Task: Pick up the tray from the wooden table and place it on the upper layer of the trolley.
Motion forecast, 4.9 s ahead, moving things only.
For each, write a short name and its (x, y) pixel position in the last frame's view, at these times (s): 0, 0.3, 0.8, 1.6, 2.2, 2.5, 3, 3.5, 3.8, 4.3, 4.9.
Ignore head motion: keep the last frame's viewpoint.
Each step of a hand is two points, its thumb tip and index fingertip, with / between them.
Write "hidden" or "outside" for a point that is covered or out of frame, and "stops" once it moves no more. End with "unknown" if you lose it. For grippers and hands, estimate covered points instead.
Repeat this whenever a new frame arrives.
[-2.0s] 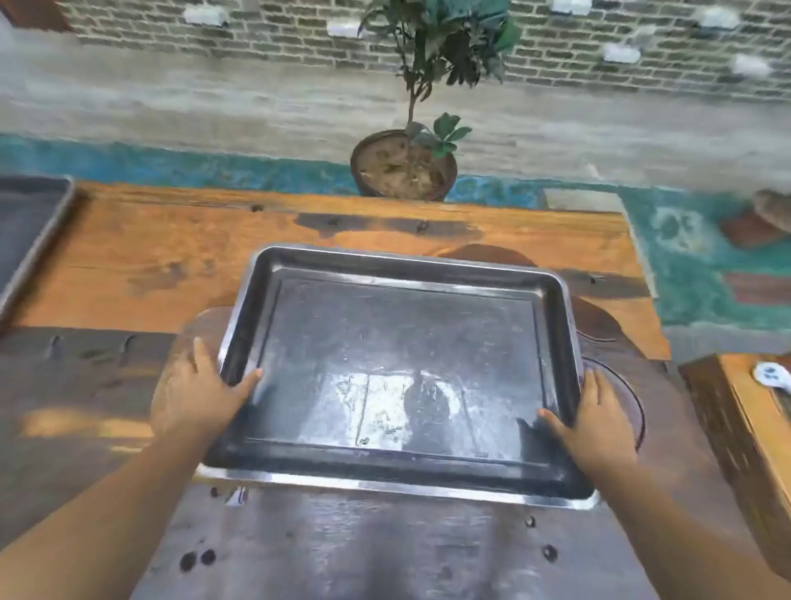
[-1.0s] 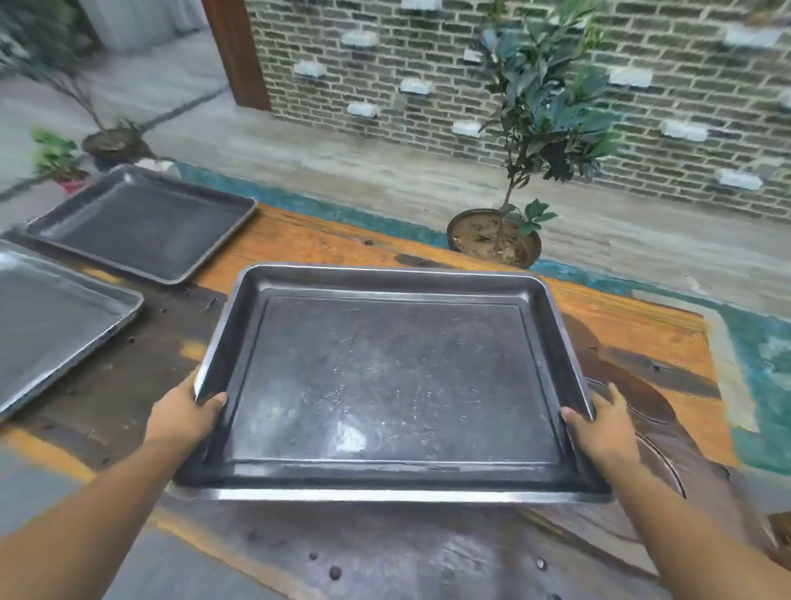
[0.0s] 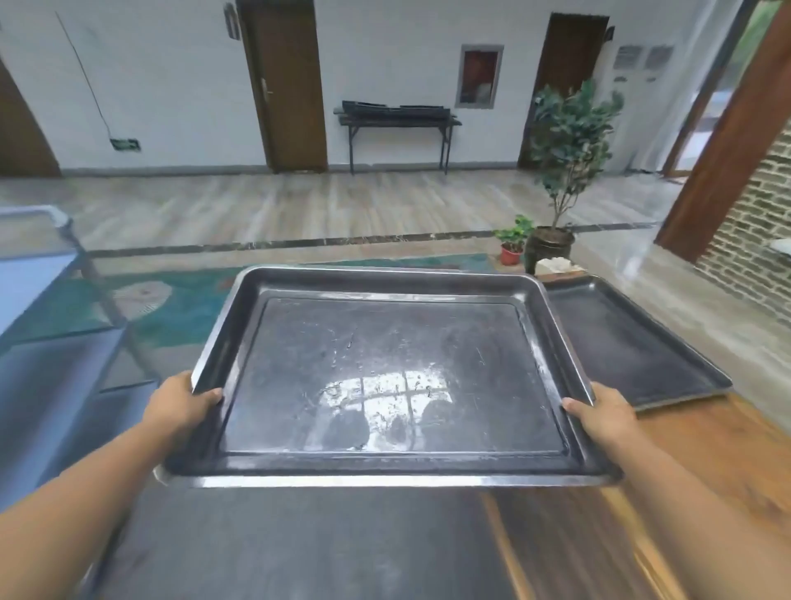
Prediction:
dark steel tray: (389, 371) (349, 322) (325, 252) (185, 223) (58, 238) (1, 254) outside outside outside outside outside
left hand: (220, 394)/(213, 391) (201, 358)/(194, 355) (215, 297)/(205, 296) (83, 280)/(73, 280) outside outside outside outside outside outside outside
right hand: (564, 405)/(566, 398) (498, 339)/(501, 339) (431, 259)/(433, 257) (279, 215)/(281, 215) (149, 211)/(154, 212) (85, 220)/(91, 218) (22, 254)/(28, 254) (16, 272)/(22, 268) (4, 273)/(11, 264) (9, 287)/outside (0, 287)/outside

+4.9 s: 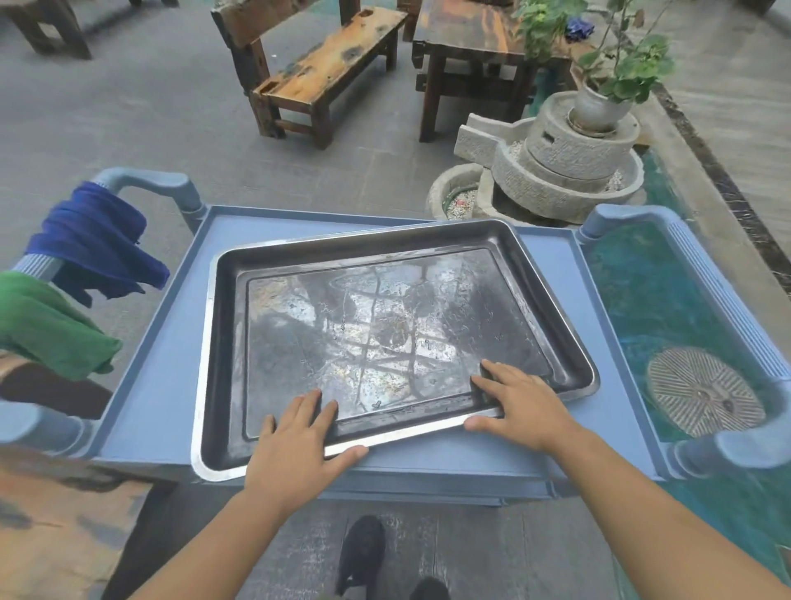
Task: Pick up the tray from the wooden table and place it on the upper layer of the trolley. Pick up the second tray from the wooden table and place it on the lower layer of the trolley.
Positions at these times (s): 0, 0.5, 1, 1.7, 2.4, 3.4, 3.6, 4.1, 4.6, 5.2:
dark steel tray: (383, 339) (384, 338) (378, 323) stops
left hand: (362, 444)/(333, 398) (372, 434)/(344, 401) (572, 497)/(583, 461) unknown
right hand: (464, 421)/(471, 372) (466, 411)/(476, 361) outside/(732, 590) unknown

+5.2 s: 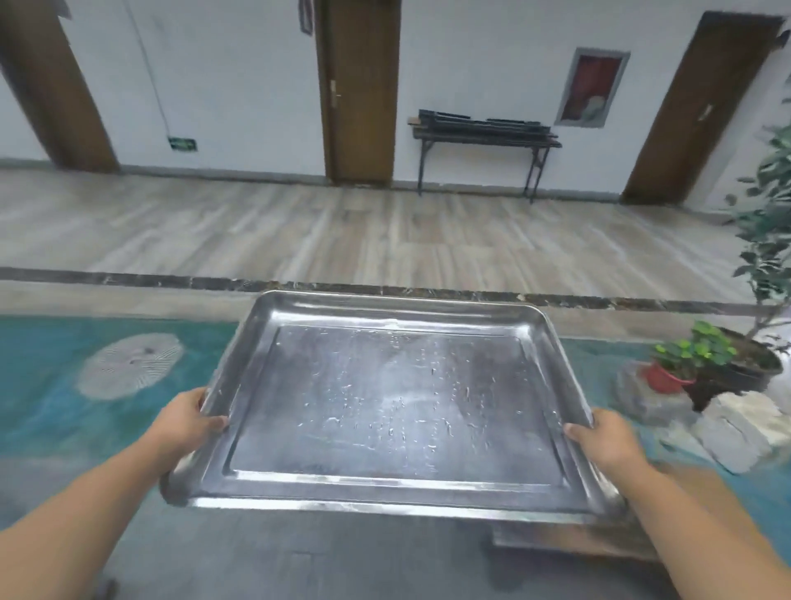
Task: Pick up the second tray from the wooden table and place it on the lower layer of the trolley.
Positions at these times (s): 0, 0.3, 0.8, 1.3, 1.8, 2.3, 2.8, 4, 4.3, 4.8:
shiny wet steel tray: (395, 402) (256, 400) (68, 492) outside outside outside outside outside outside outside
left hand: (225, 426)/(220, 416) (50, 502)/(36, 499) outside outside outside outside outside outside outside outside
right hand: (567, 434)/(574, 437) (417, 369)/(419, 367) (241, 359)/(242, 358) (107, 441)/(108, 442) (78, 508)/(91, 500) (1, 553)/(11, 549) outside outside outside outside

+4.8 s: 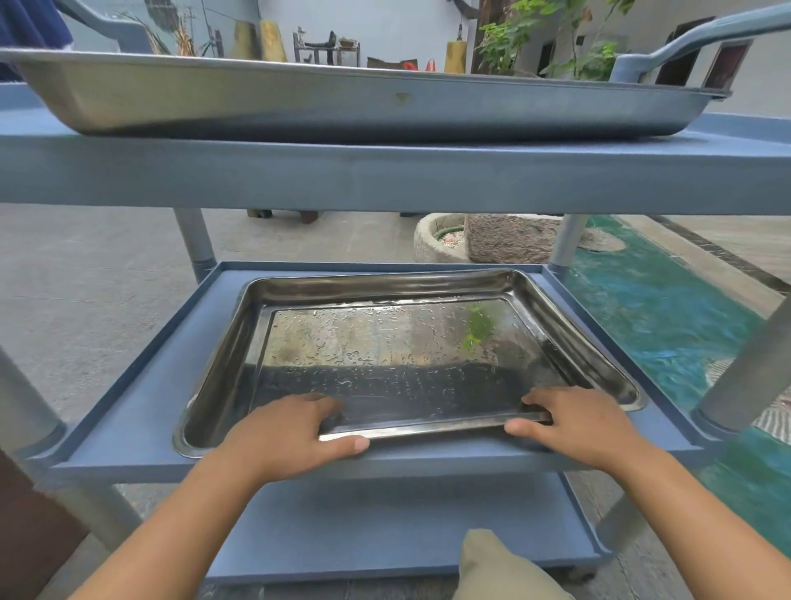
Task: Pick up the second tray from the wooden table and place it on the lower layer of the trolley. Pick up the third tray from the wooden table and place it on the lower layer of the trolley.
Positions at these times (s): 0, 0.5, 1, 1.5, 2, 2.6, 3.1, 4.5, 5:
shiny wet steel tray: (398, 355) (391, 348) (390, 344) (401, 335) (452, 128) stops
left hand: (365, 440)/(348, 406) (386, 425)/(358, 397) (394, 415)/(364, 394) (388, 424)/(350, 396) (385, 335)/(357, 340) unknown
right hand: (511, 425)/(514, 391) (510, 395)/(516, 383) (508, 381)/(513, 373) (512, 383)/(529, 348) outside unknown

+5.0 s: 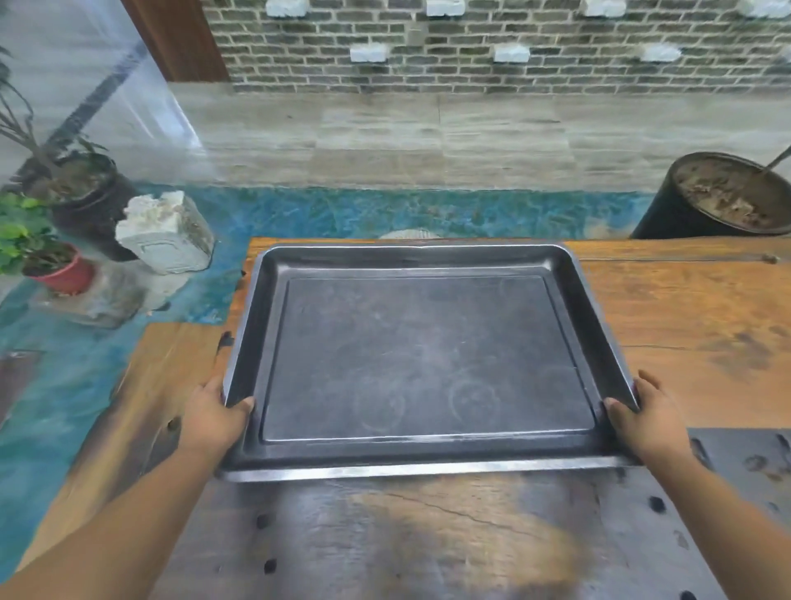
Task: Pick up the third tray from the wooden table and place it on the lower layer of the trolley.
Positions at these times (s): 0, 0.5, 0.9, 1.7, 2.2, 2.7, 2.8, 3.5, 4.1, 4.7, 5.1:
dark matte steel tray: (423, 356) outside hidden hidden hidden hidden hidden hidden hidden hidden hidden
left hand: (250, 401)/(238, 389) outside unknown
right hand: (610, 404)/(620, 391) (391, 413)/(402, 404) outside unknown

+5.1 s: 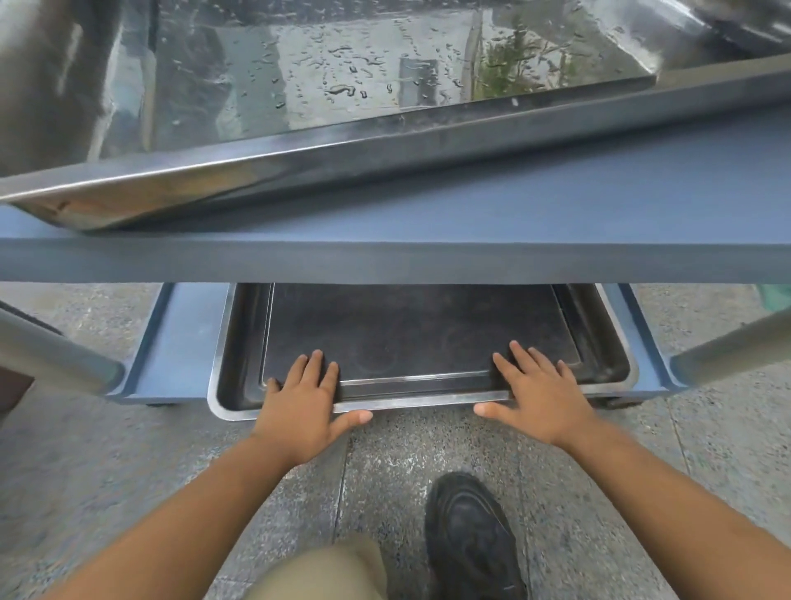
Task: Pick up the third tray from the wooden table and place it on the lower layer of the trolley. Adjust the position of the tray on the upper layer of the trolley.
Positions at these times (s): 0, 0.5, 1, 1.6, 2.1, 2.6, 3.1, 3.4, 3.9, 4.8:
dark matte steel tray: (418, 328) (404, 326) (381, 328) (368, 341) (302, 318) stops
left hand: (367, 410)/(334, 359) (388, 374)/(344, 337) (394, 366)/(343, 332) (385, 389)/(343, 342) (312, 470)/(310, 456) unknown
right hand: (475, 404)/(494, 349) (485, 357)/(493, 310) (483, 343)/(483, 313) (489, 341)/(502, 336) (517, 429)/(541, 442) unknown

